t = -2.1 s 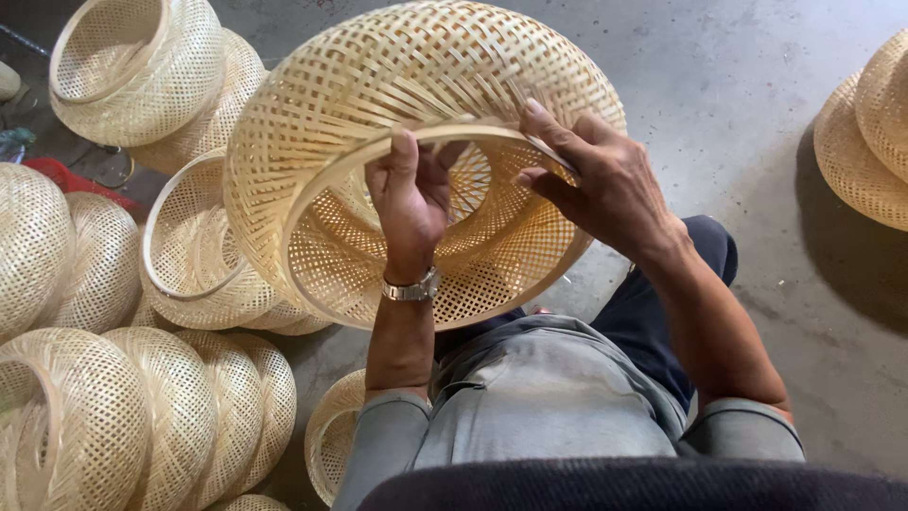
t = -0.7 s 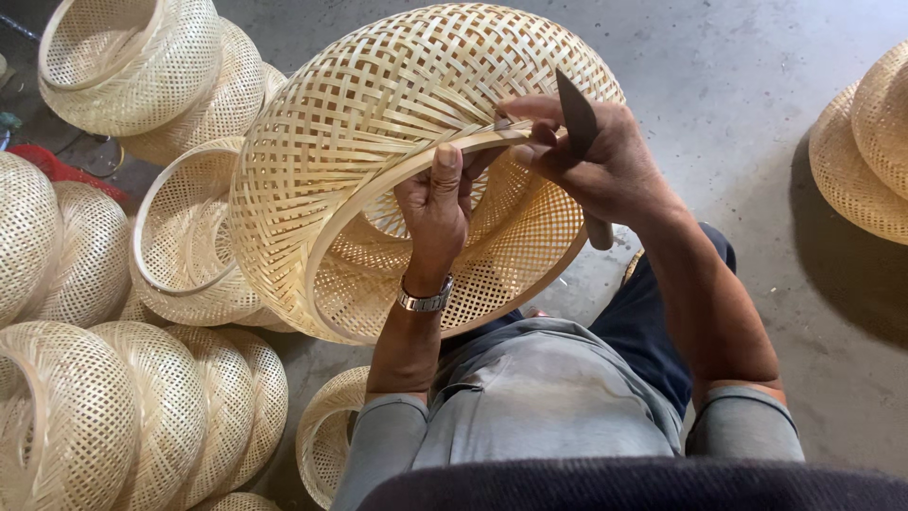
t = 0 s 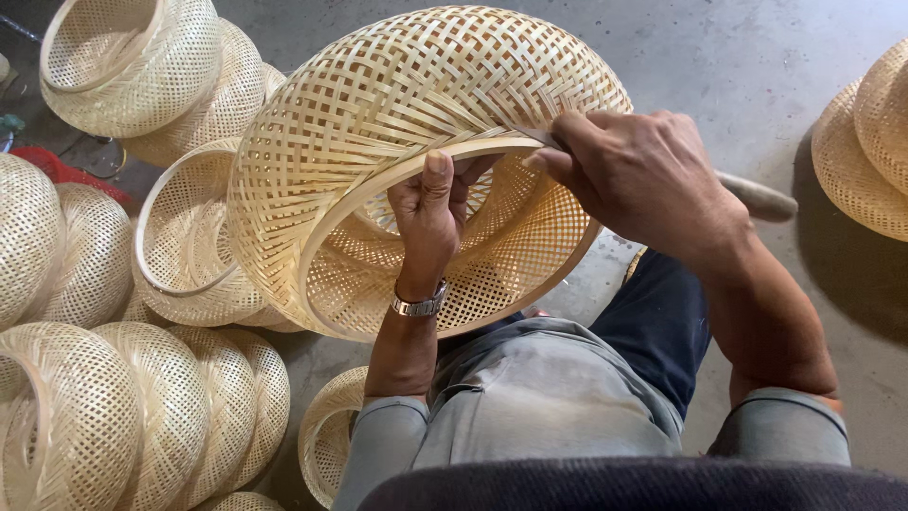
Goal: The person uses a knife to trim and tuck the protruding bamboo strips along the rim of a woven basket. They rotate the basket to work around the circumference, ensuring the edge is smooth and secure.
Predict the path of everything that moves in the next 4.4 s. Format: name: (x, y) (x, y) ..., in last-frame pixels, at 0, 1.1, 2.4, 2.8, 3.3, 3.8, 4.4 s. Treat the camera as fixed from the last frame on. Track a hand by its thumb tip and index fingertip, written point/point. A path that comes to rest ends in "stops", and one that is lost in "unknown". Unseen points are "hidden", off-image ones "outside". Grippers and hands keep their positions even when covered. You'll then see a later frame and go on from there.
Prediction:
round woven bamboo basket: (426, 170) (426, 174) (454, 166) (440, 149) (442, 156) stops
wooden-handled knife: (674, 176) (583, 159) (630, 140) (641, 188) (597, 172) (595, 170) (602, 175)
left hand: (437, 156)/(466, 138) (441, 162)/(472, 142) (420, 127)/(440, 102) (435, 103)/(461, 90) (457, 135)/(486, 114) (459, 138)/(487, 120) (451, 137)/(477, 119)
right hand: (548, 162)/(576, 154) (515, 150)/(504, 118) (570, 159)/(609, 81) (591, 170)/(618, 125) (522, 162)/(534, 123) (526, 158)/(529, 128) (526, 171)/(541, 129)

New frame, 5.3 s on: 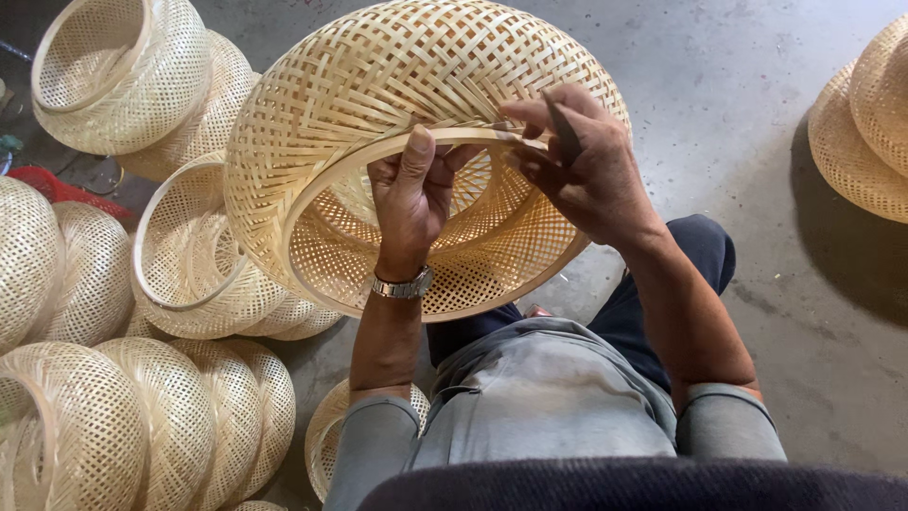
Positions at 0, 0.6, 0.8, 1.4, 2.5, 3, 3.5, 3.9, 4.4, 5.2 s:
wooden-handled knife: (576, 159) (648, 150) (672, 147) (664, 149) (622, 175) (623, 144) (627, 126) (628, 131) (650, 117) (590, 150)
left hand: (419, 136)/(427, 111) (437, 136)/(462, 124) (444, 135)/(468, 119) (443, 152)/(460, 144) (448, 142)/(463, 165) (440, 143)/(454, 159) (431, 151)/(446, 138) (429, 156)/(450, 138) (423, 154)/(444, 142) (435, 153)/(451, 138)
right hand: (511, 158)/(507, 116) (566, 139)/(571, 135) (552, 138)/(573, 119) (544, 144)/(581, 138) (532, 130)/(566, 144) (531, 117)/(539, 132) (528, 124)/(547, 131) (517, 124)/(526, 125) (523, 133)/(554, 133) (515, 167)/(493, 117)

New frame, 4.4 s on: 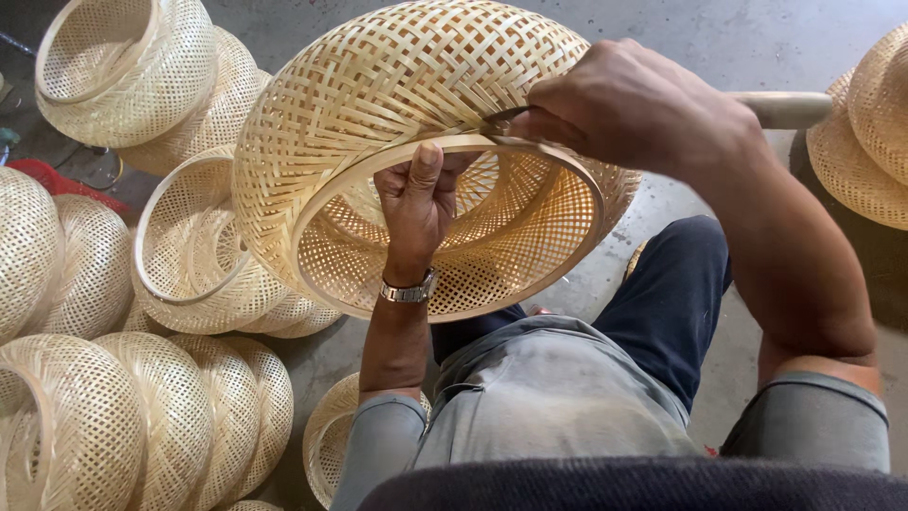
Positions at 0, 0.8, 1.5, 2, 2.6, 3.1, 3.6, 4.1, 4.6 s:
wooden-handled knife: (655, 114) (595, 146) (640, 150) (611, 173) (588, 172) (654, 174) (686, 180) (646, 188) (628, 175)
left hand: (427, 150)/(449, 138) (439, 149)/(456, 134) (440, 125)/(424, 109) (460, 117)/(439, 97) (472, 122)/(450, 102) (476, 113)/(460, 100) (477, 118)/(455, 96) (473, 113)/(454, 95) (470, 118)/(447, 98)
right hand: (528, 129)/(558, 130) (520, 163)/(499, 112) (570, 136)/(609, 74) (542, 167)/(547, 124) (517, 174)/(501, 126) (570, 148)/(587, 144) (540, 158)/(584, 157) (535, 155)/(575, 164) (541, 151)/(565, 82)

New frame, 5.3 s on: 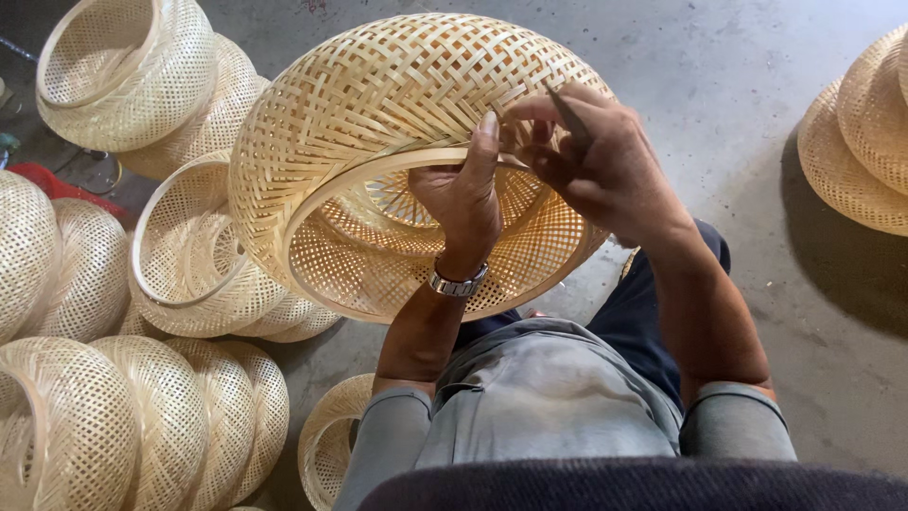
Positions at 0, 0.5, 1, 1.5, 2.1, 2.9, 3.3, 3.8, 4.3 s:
round woven bamboo basket: (423, 168) (424, 170) (452, 166) (455, 159) (411, 164) (408, 176) (406, 177) (425, 162) (472, 160)
wooden-handled knife: (592, 159) (586, 172) (638, 119) (627, 159) (627, 172) (571, 187) (571, 191) (593, 164) (634, 157)
left hand: (488, 131)/(466, 111) (481, 125)/(464, 104) (356, 150)/(360, 128) (387, 136)/(392, 119) (405, 112)/(408, 98) (419, 161)/(418, 137) (416, 168)/(412, 144) (373, 155)/(370, 120) (412, 163)/(400, 128)
right hand: (527, 155)/(514, 121) (518, 180)/(506, 129) (567, 162)/(604, 64) (552, 152)/(575, 100) (571, 141)/(586, 105) (496, 173)/(495, 124) (495, 183)/(493, 130) (535, 133)/(539, 95) (610, 128)/(619, 102)

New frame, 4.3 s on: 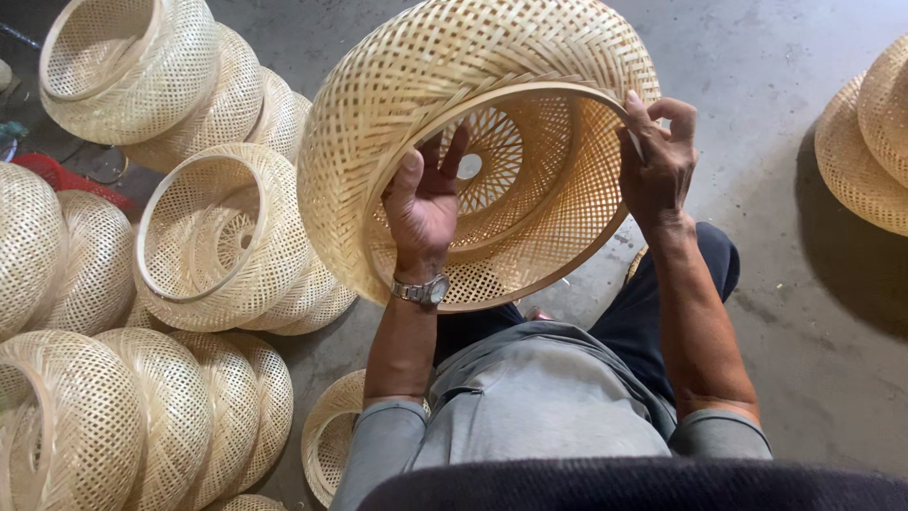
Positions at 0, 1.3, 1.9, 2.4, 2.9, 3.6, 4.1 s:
round woven bamboo basket: (475, 153) (454, 165) (417, 166) (419, 168) (411, 181) stops
wooden-handled knife: (641, 150) (638, 178) (618, 240) (644, 179) (665, 201) (670, 193) (642, 162)
left hand: (413, 155)/(401, 119) (430, 110)/(439, 88) (441, 129)/(451, 117) (480, 144)/(473, 136) (470, 163)/(466, 147) (468, 169)/(466, 160) (464, 170)/(459, 158)
right hand: (618, 120)/(628, 94) (607, 157)/(629, 116) (571, 203)/(600, 167) (628, 174)/(628, 129) (560, 180)/(569, 155) (555, 162)/(589, 178) (556, 137)/(573, 153)

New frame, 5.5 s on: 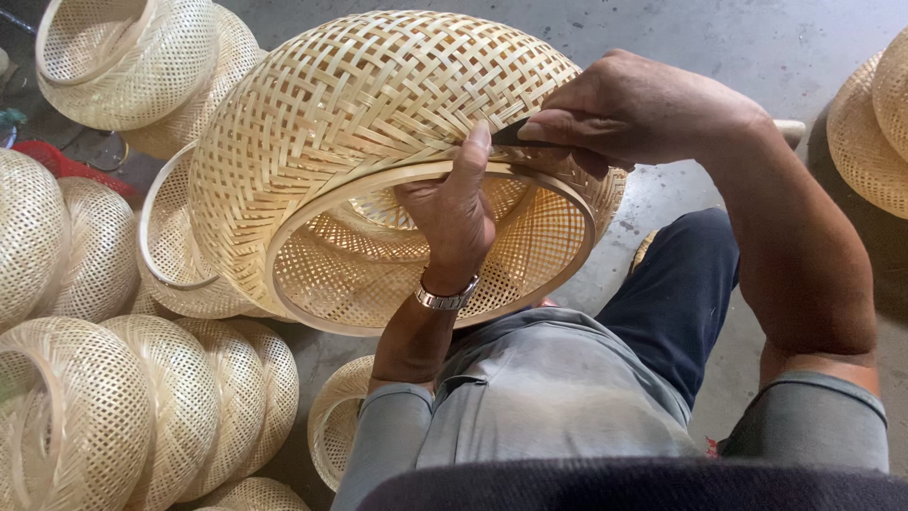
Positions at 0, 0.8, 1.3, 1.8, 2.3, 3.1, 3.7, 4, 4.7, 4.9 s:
wooden-handled knife: (645, 135) (663, 159) (697, 158) (585, 195) (580, 221) (577, 215) (576, 222) (589, 210) (581, 217) (581, 210)
left hand: (481, 135)/(433, 99) (494, 132)/(434, 100) (473, 124)/(439, 105) (469, 127)/(431, 101) (474, 123)/(447, 105) (477, 124)/(438, 95) (463, 131)/(436, 104) (462, 125)/(410, 98) (461, 121)/(425, 100) (465, 137)/(422, 108)
right hand: (533, 129)/(556, 153) (554, 141)/(569, 158) (599, 149)/(609, 140) (537, 191)/(509, 143) (529, 218)/(514, 139) (524, 211)/(510, 127) (522, 223)/(501, 134) (522, 222)/(503, 133) (519, 227)/(503, 135) (519, 215)/(516, 120)

